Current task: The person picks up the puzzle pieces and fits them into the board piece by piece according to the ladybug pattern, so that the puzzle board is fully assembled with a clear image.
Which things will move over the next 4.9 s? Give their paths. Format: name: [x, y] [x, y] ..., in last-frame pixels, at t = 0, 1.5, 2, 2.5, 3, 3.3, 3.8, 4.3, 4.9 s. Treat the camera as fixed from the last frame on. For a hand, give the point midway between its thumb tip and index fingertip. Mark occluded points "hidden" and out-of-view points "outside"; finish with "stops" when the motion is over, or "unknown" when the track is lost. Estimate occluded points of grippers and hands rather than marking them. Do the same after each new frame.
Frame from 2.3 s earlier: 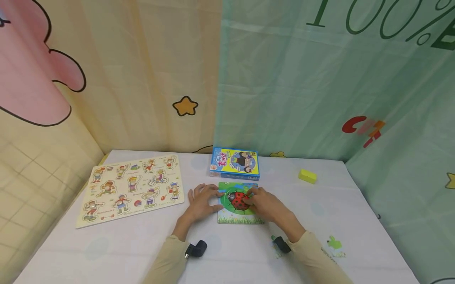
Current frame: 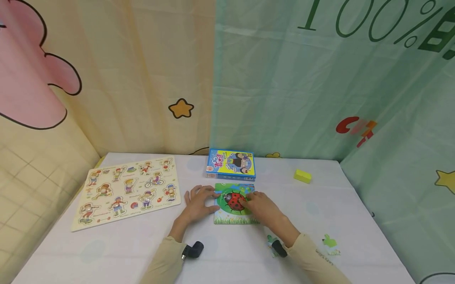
pale blue and dark green puzzle piece: [272, 243] [272, 243] [272, 243] [272, 243] [272, 243] [273, 244] [273, 243] [271, 241] [250, 227]
right hand: [245, 209] [247, 206] [246, 208] [258, 228] [264, 250] [265, 250] [265, 247] [264, 245] [246, 231]

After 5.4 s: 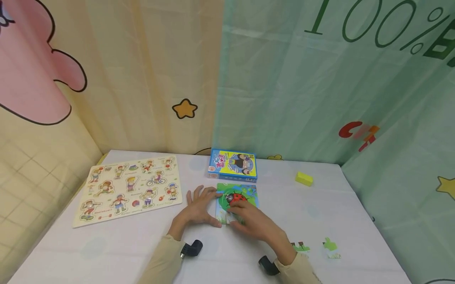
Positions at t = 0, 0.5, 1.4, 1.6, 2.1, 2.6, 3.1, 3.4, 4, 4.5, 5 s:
right hand: [228, 219] [222, 217] [220, 217] [220, 218] [221, 218] [227, 219] [253, 234] [266, 241] [285, 249] stops

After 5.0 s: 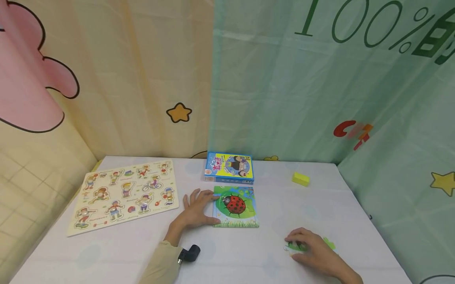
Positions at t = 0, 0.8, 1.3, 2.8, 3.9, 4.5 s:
grass puzzle piece with black ladybug legs: [296, 248] [280, 231] [250, 220] [233, 219] stops
right hand: [286, 251] [271, 231] [243, 223] [227, 224] [236, 222] [278, 225]

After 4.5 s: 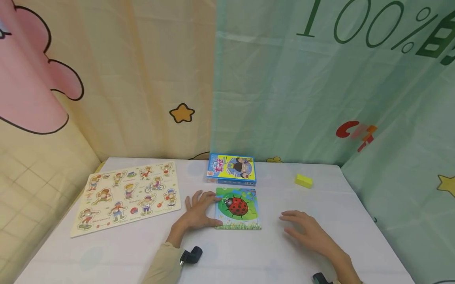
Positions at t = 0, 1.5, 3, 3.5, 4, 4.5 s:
light green and white puzzle piece: hidden [334, 252] [274, 218] [255, 215] stops
right hand: [281, 227] [329, 256] [269, 221] [248, 218] stops

